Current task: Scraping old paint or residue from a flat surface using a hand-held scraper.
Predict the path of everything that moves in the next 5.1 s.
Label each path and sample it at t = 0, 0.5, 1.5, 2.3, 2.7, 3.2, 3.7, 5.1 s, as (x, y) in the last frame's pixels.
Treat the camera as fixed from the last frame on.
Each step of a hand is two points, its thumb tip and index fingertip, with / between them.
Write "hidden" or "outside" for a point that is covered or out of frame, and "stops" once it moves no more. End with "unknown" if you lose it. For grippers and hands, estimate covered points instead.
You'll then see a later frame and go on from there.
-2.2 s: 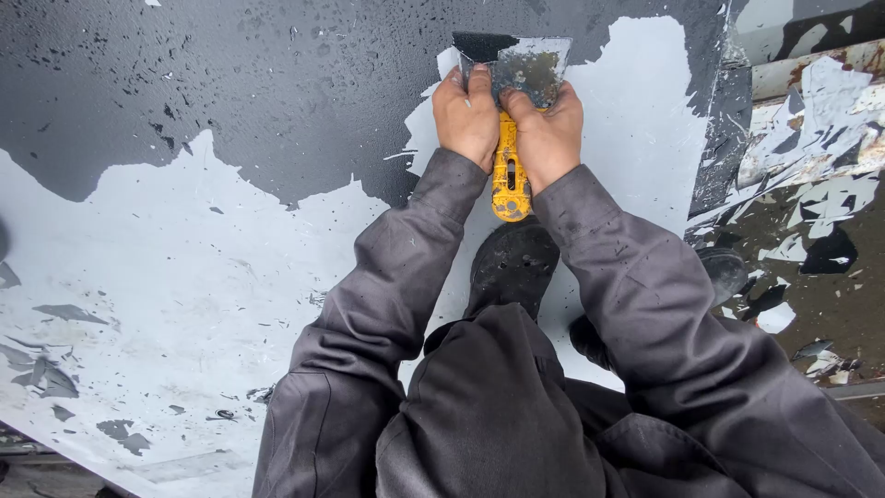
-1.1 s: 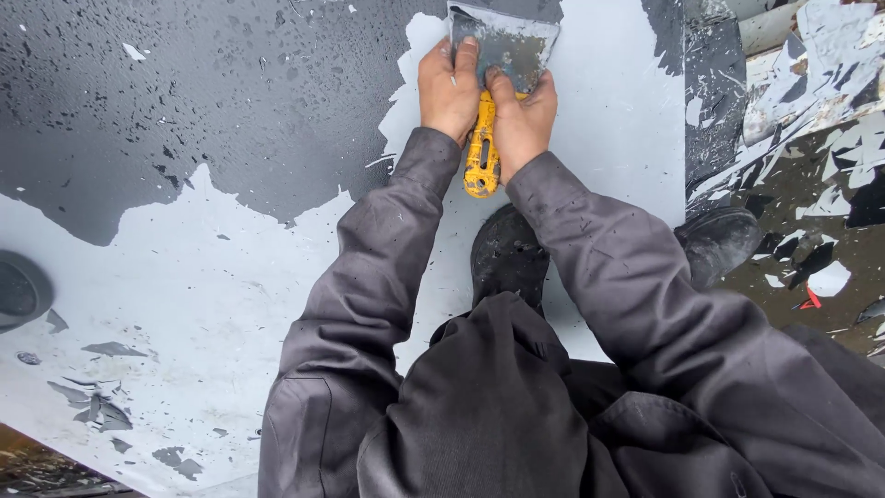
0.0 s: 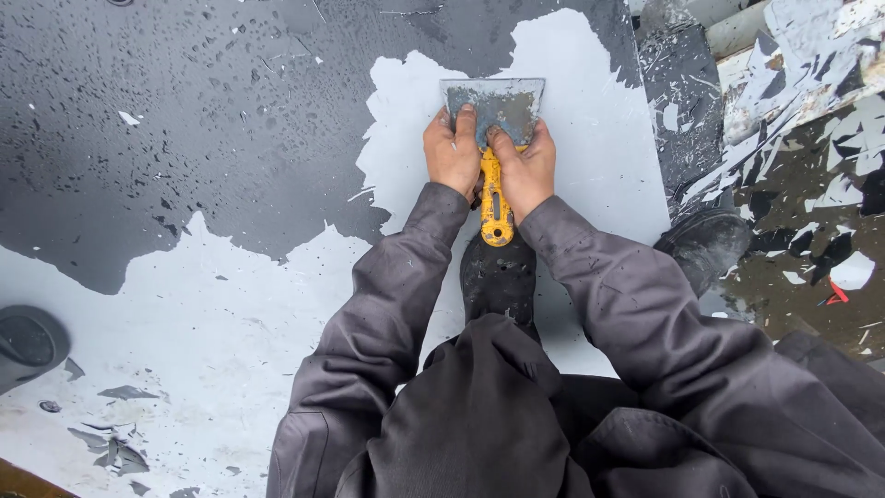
yellow-handled metal paint scraper: (491, 154) (478, 224) (533, 191) (415, 292) (382, 273) (400, 293) (408, 279) (393, 282)
left hand: (470, 99)/(476, 98) (451, 210)/(460, 209) (501, 157)/(509, 152) (387, 279)/(405, 271) (349, 255)/(367, 254) (361, 282)/(392, 275) (377, 266)/(396, 269) (358, 256)/(366, 254)
right hand: (498, 128)/(510, 110) (469, 218)/(475, 194) (533, 173)/(548, 155) (400, 285)/(401, 263) (365, 264)/(367, 246) (383, 283)/(387, 267) (391, 267)/(395, 258) (384, 262)/(387, 255)

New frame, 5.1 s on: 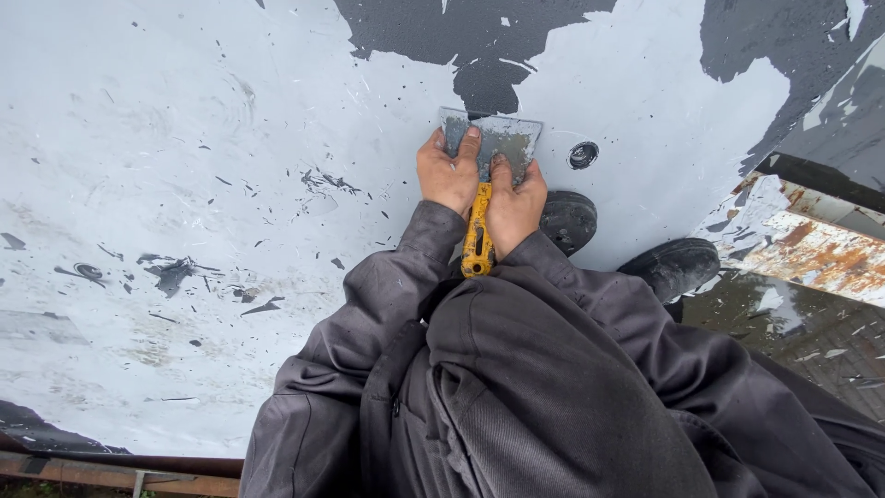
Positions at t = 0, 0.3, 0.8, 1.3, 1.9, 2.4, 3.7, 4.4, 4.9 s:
yellow-handled metal paint scraper: (484, 184) (489, 179) (509, 180) (504, 174) (514, 162) (518, 159) (488, 177) (536, 85) (460, 175)
left hand: (473, 130)/(472, 132) (478, 124)/(469, 124) (486, 131)/(482, 126) (472, 131)/(472, 127) (475, 127)/(477, 128) (478, 129)/(474, 129) (469, 127)/(465, 125) (522, 0)/(505, 6) (452, 114)/(446, 120)
right hand: (498, 159)/(496, 153) (507, 152)/(504, 144) (522, 152)/(522, 141) (511, 147)/(507, 137) (517, 134)/(514, 125) (519, 132)/(514, 120) (501, 149)/(500, 141) (561, 42)/(554, 39) (477, 151)/(474, 140)

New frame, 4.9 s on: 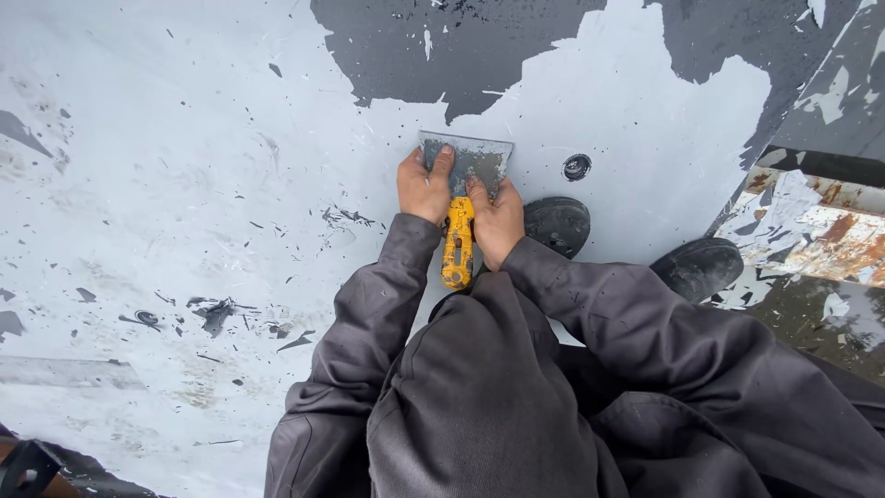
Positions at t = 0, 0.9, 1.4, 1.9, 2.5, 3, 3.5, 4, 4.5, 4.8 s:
yellow-handled metal paint scraper: (460, 202) (535, 120) (472, 188) (505, 92) (493, 180) (506, 165) (490, 175) (485, 177) (472, 161) (525, 86)
left hand: (448, 149)/(444, 155) (519, 50)/(513, 54) (465, 139)/(459, 143) (479, 38)/(470, 52) (469, 140)/(466, 143) (472, 132)/(461, 139) (468, 121)/(454, 123) (462, 141)/(457, 146) (458, 109)/(440, 114) (501, 38)/(489, 42)
right hand: (473, 178)/(470, 169) (553, 86)/(552, 86) (488, 167)/(486, 160) (518, 57)/(515, 57) (500, 156)/(500, 146) (509, 135)/(507, 126) (502, 148)/(500, 139) (494, 161)/(492, 157) (487, 130)/(485, 124) (538, 52)/(535, 48)

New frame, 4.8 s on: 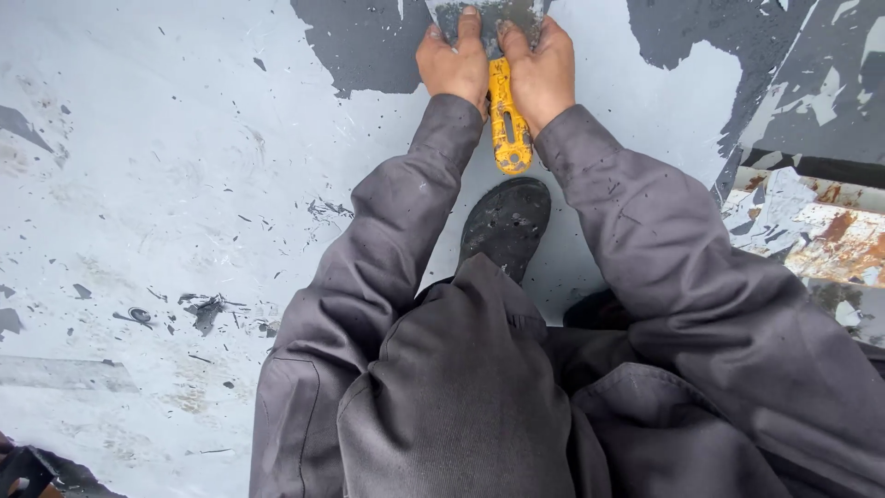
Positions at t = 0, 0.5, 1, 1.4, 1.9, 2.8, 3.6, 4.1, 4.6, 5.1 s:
yellow-handled metal paint scraper: (498, 66) (484, 151) (480, 140) (483, 66) (473, 169) (422, 130) (380, 169) (368, 147) (364, 141) (362, 131)
left hand: (472, 21)/(464, 29) (459, 109)/(458, 112) (458, 95)/(457, 108) (452, 13)/(446, 27) (446, 126)/(448, 126) (388, 92)/(373, 116) (347, 129)/(356, 132) (336, 99)/(344, 109) (336, 90)/(318, 96) (327, 76)/(314, 80)
right hand: (504, 28)/(503, 26) (492, 121)/(489, 115) (487, 106)/(485, 104) (491, 25)/(488, 21) (479, 143)/(480, 132) (416, 99)/(416, 92) (380, 143)/(381, 136) (367, 120)/(371, 114) (365, 115)/(375, 109) (370, 110)/(383, 108)

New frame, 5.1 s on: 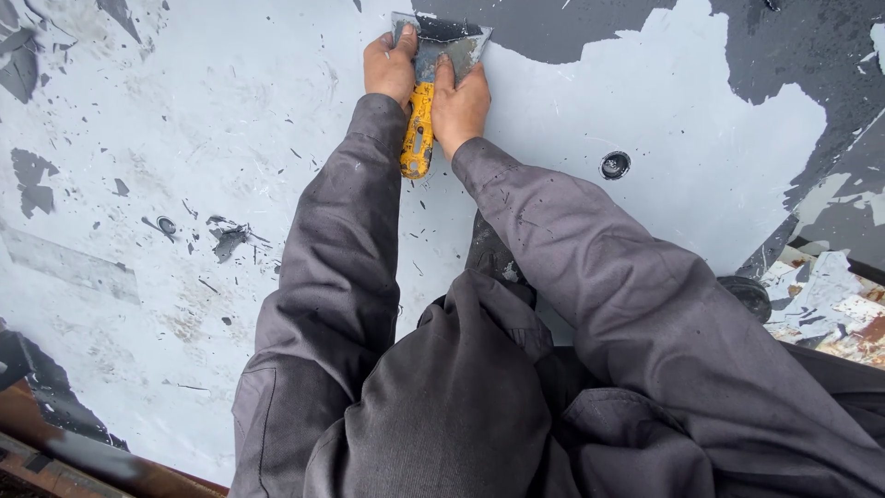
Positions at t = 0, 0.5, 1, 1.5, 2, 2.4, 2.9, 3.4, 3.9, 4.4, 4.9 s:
yellow-handled metal paint scraper: (426, 89) (430, 83) outside (418, 104) (402, 69) outside (479, 131) (479, 129) (483, 111) (503, 78) (484, 75)
left hand: (408, 27)/(393, 33) (404, 26)/(398, 31) outside (403, 50)/(411, 55) (392, 6)/(374, 21) outside (470, 81)/(475, 91) (467, 73)/(477, 83) (479, 68)/(484, 87) (496, 42)/(498, 69) (468, 49)/(473, 56)
right hand: (443, 61)/(454, 67) (445, 54)/(450, 59) outside (432, 77)/(433, 70) (415, 41)/(418, 46) outside (491, 117)/(504, 117) (492, 113)/(496, 119) (499, 99)/(507, 106) (515, 57)/(520, 56) (487, 59)/(501, 51)

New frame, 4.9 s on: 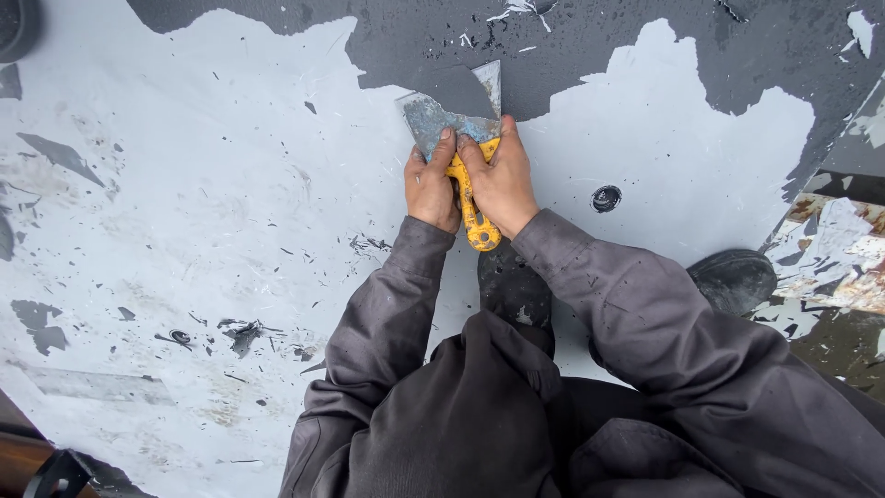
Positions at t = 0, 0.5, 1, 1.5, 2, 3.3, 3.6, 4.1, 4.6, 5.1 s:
yellow-handled metal paint scraper: (463, 152) (391, 72) (414, 164) (390, 153) (389, 109) (419, 147) (420, 137) (491, 140) (470, 167) (569, 99)
left hand: (442, 132)/(447, 131) (367, 36)/(378, 44) (385, 129)/(397, 129) (372, 113)/(389, 117) (366, 64)/(384, 71) (399, 105)/(410, 115) (402, 97)/(414, 100) (476, 98)/(487, 101) (473, 128)/(475, 143) (549, 63)/(556, 63)
right hand: (464, 141)/(476, 124) (388, 37)/(392, 39) (414, 147)/(423, 128) (396, 142)/(410, 127) (393, 91)/(406, 84) (424, 129)/(433, 121) (425, 119)/(437, 108) (502, 124)/(506, 115) (487, 160)/(476, 158) (583, 81)/(583, 70)

